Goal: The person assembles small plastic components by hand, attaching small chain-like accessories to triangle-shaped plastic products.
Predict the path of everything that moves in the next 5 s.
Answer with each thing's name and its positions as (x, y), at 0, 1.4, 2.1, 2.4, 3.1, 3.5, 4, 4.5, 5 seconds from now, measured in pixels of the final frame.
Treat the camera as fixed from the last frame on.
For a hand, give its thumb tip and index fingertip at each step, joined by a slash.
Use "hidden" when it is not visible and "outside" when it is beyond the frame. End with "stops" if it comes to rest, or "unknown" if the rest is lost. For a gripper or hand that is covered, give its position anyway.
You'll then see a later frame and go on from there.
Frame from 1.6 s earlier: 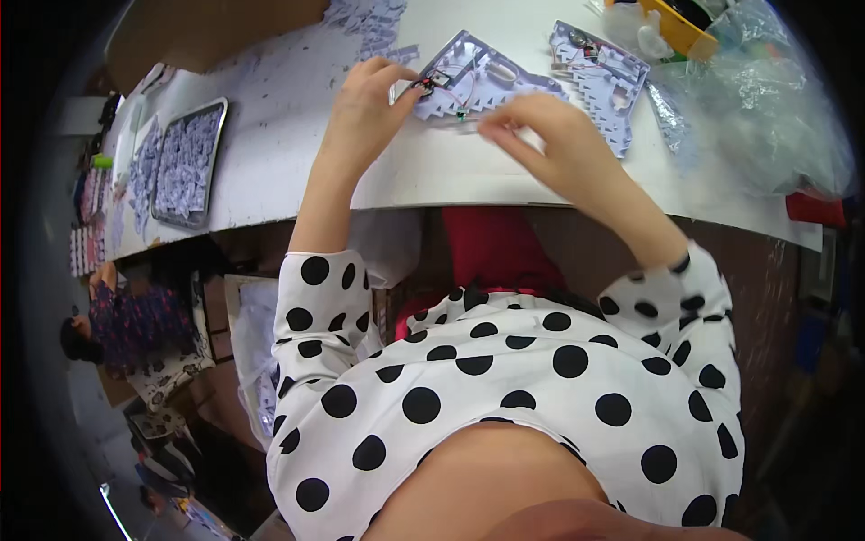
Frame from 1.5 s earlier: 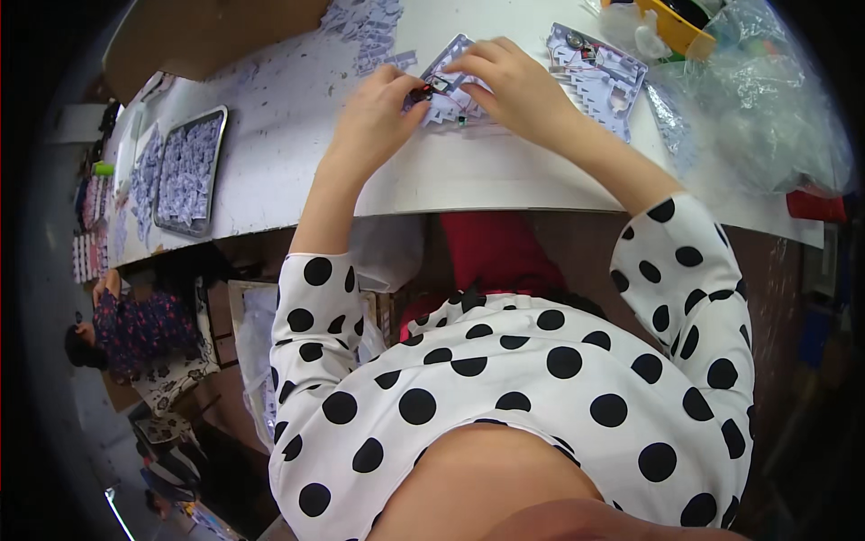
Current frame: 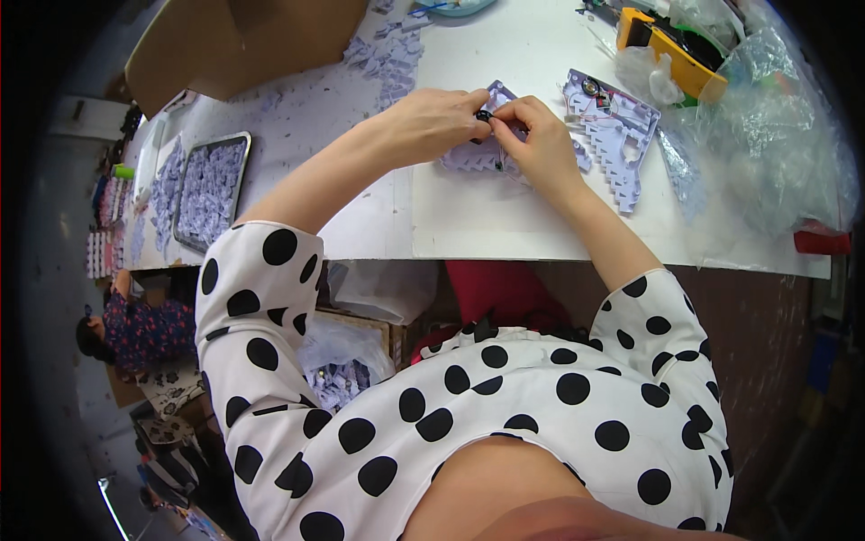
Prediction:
small gray wired motor: (482, 118) (425, 152) (426, 164) (416, 160) (420, 160) (433, 170) (456, 187) (461, 160) (462, 161)
left hand: (461, 133)/(471, 135) (404, 154)/(410, 150) (413, 166)/(406, 159) (401, 153)/(402, 155) (409, 159)/(408, 164) (418, 166)/(417, 167) (403, 151)/(405, 148) (464, 176)/(455, 148) (414, 135)/(419, 105)
right hand: (495, 124)/(499, 122) (429, 165)/(423, 138) (430, 187)/(416, 146) (435, 176)/(429, 139) (451, 165)/(452, 164) (468, 166)/(471, 161) (457, 179)/(444, 164) (469, 155)/(462, 142) (473, 162)/(466, 146)

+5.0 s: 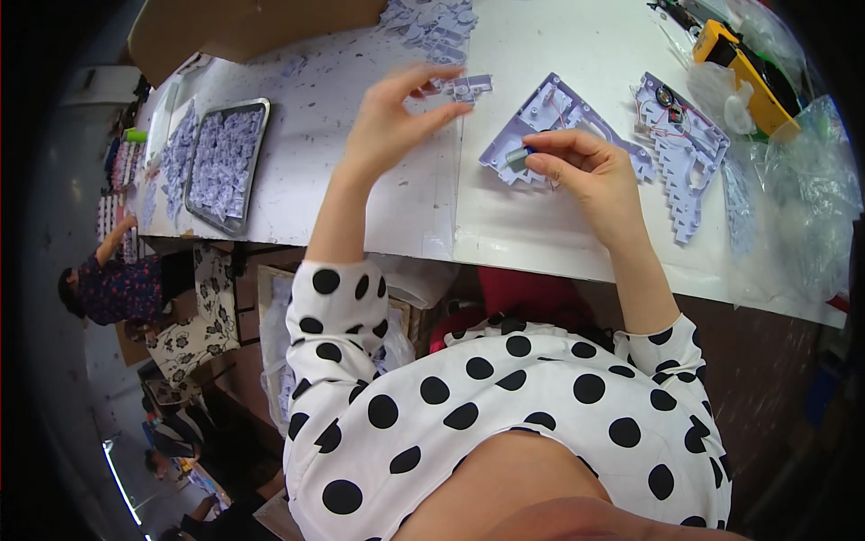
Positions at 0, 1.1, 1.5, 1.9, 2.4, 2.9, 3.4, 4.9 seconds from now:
small gray wired motor: (518, 158) (446, 190) (445, 194) (438, 195) (437, 205) (435, 195) (435, 194) hidden
small lavender gearbox base: (468, 88) (432, 204) (432, 206) (425, 206) stops
small lavender gearbox cover: hidden hidden hidden (282, 74) (293, 68) (314, 115) (351, 190) (421, 199)
left hand: (463, 118)/(471, 84) (442, 221)/(435, 163) (253, 189)/(248, 176) (409, 91)/(406, 70) (293, 76)/(289, 61) (336, 171)/(353, 142) (351, 208)/(354, 182) (410, 222)/(418, 196)
right hand: (531, 162)/(524, 142) (465, 200)/(457, 187) (459, 197)/(470, 191) (450, 198)/(461, 194) (459, 208)/(455, 204) (459, 202)/(452, 195) (454, 202)/(454, 192) (452, 200)/(442, 193)

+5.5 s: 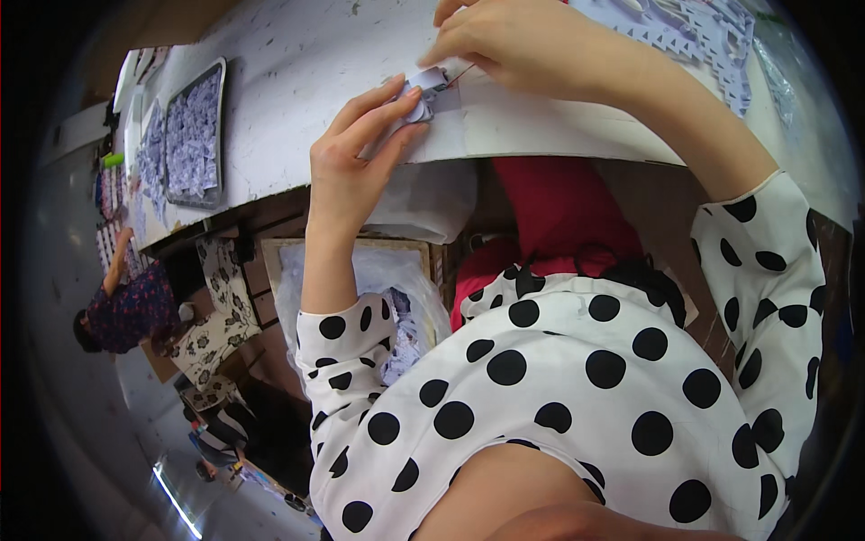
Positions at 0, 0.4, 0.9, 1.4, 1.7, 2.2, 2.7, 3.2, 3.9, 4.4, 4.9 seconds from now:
lavender triangular toy gun shell: (629, 19) (629, 19) (629, 19) (629, 19) (629, 19) (629, 19) outside hidden hidden hidden hidden
lavender triangular toy gun shell: (723, 41) (723, 41) (723, 41) (723, 41) (723, 41) (723, 41) (723, 41) (723, 41) (658, 15) (608, 6) (614, 6)
small gray wired motor: (438, 78) (442, 77) (437, 64) (432, 52) (428, 44) hidden hidden hidden hidden hidden hidden
small lavender gearbox base: (422, 105) (421, 103) (422, 104) (409, 105) (417, 59) outside (482, 20) hidden hidden hidden hidden
small lavender gearbox cover: (422, 89) (425, 84) (413, 87) (402, 91) (418, 47) outside outside hidden hidden hidden hidden
small round wired speaker: outside outside outside outside outside outside outside outside outside (544, 41) (559, 2)
left hand: (419, 130)/(418, 91) (416, 128)/(414, 92) (419, 130)/(420, 94) (410, 129)/(406, 98) (415, 91)/(404, 58) (502, 2)/outside (492, 47)/(478, 3) outside (551, 28)/(559, 0) (524, 52)/(526, 25) (514, 48)/(500, 41)
right hand: (463, 76)/(447, 78) (469, 83)/(478, 76) (451, 85)/(436, 74) (451, 88)/(431, 74) (512, 58)/(483, 39) outside (666, 122)/(668, 77) (693, 148)/(697, 117) (696, 96)/(684, 56) (581, 71)/(567, 41) (543, 64)/(548, 35)

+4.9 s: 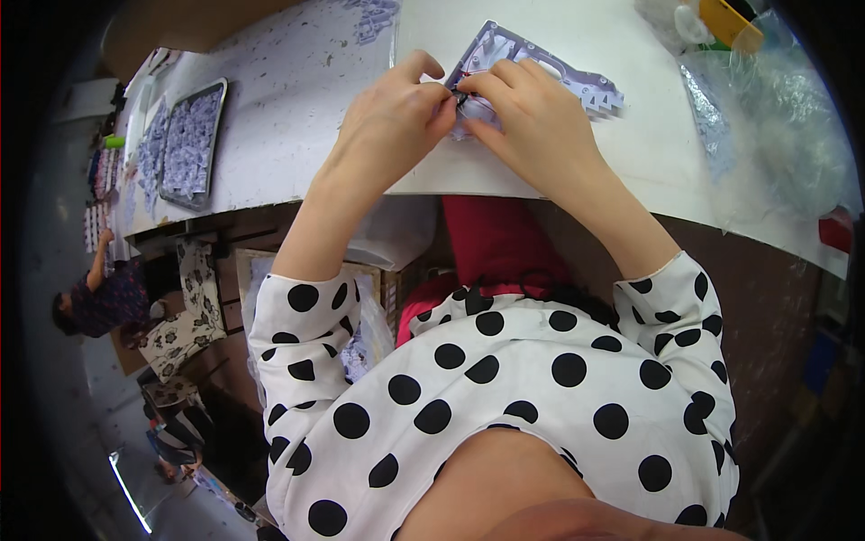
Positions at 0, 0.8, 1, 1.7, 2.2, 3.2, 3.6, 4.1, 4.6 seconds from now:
small gray wired motor: hidden (468, 81) (468, 81) (441, 74) (401, 78) (389, 114) (402, 112) (416, 91) (383, 111)
small lavender gearbox base: hidden hidden hidden hidden hidden hidden (373, 21) (368, 34) (367, 133)
small round wired speaker: (481, 67) (510, 17) (510, 28) (511, 29) (517, 63) stops
left hand: (448, 105)/(440, 98) (449, 88)/(470, 73) (453, 87)/(469, 74) (441, 38)/(447, 47) (415, 89)/(412, 51) (385, 126)/(388, 110) (380, 96)/(384, 95) (371, 54)/(357, 32) (380, 156)/(364, 112)
right hand: (471, 120)/(477, 94) (520, 29)/(522, 27) (520, 35)/(519, 34) (518, 45)/(519, 37) (433, 91)/(420, 51) (405, 121)/(386, 99) (421, 116)/(401, 95) (434, 100)/(431, 82) (401, 118)/(398, 102)

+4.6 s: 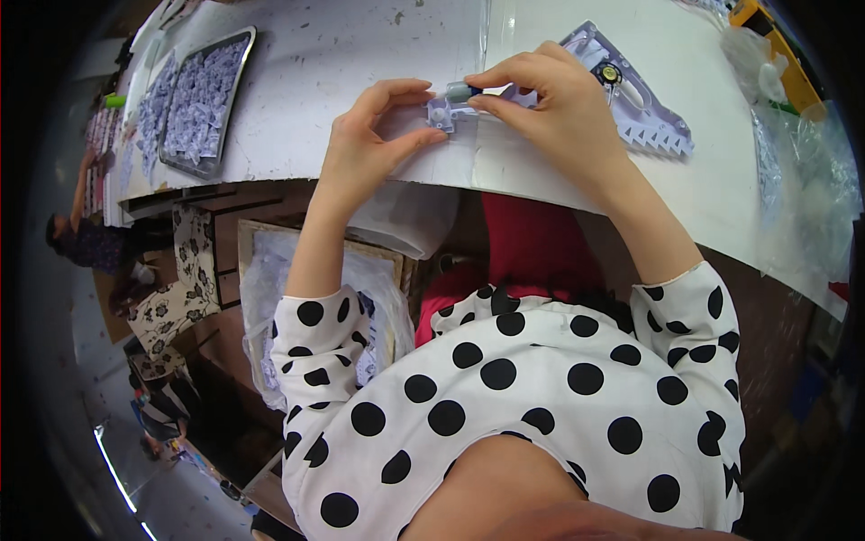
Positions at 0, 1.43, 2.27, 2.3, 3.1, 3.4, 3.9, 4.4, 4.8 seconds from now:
small gray wired motor: (461, 92) (453, 123) (471, 129) (465, 127) (459, 124) (451, 122) (444, 130) (455, 115) (451, 113)
small lavender gearbox base: (443, 114) (419, 142) (443, 142) (438, 143) (447, 132) (446, 132) (442, 138) (446, 130) (445, 137)
small lavender gearbox cover: hidden hidden hidden hidden hidden hidden outside (373, 112) (376, 118)
left hand: (440, 140)/(426, 88) (204, 121)/(202, 111) (239, 83)/(229, 76) (234, 85)/(223, 78) outside (448, 5)/outside outside (351, 123)/(355, 119) (377, 148)/(368, 120)
right hand: (481, 104)/(478, 86) (475, 128)/(478, 122) (491, 136)/(494, 122) (488, 136)/(492, 122) (476, 138)/(486, 129) (471, 132)/(475, 120) (465, 144)/(471, 132) (481, 121)/(484, 118) (480, 124)/(484, 114)

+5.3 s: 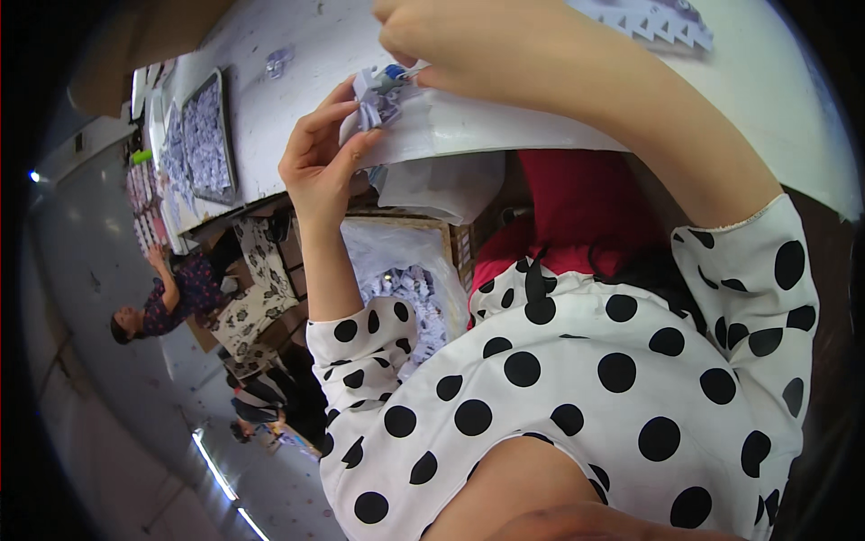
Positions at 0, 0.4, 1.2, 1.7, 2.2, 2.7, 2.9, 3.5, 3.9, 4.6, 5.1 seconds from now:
lavender triangular toy gun shell: (649, 19) (649, 19) (649, 19) (649, 19) (649, 19) (649, 19) (649, 19) (649, 19) outside hidden hidden
small lavender gearbox base: (384, 105) (382, 112) (386, 110) (390, 106) (398, 102) (396, 98) (381, 73) outside (455, 1) hidden hidden
small lavender gearbox cover: (369, 97) (368, 104) (380, 94) (383, 86) (388, 92) (384, 89) (377, 62) outside outside hidden hidden
left hand: (373, 134)/(351, 103) (367, 141)/(349, 109) (385, 138)/(377, 96) (386, 131)/(382, 89) (397, 124)/(390, 102) (402, 119)/(389, 94) (383, 105)/(366, 81) (459, 32)/(444, 2) (474, 52)/(448, 10) unknown
right hand: (414, 54)/(420, 47) (405, 62)/(408, 53) (424, 65)/(431, 58) (414, 54)/(422, 50) (436, 86)/(436, 77) (429, 79)/(397, 73) (512, 52)/outside outside (592, 53)/outside unknown

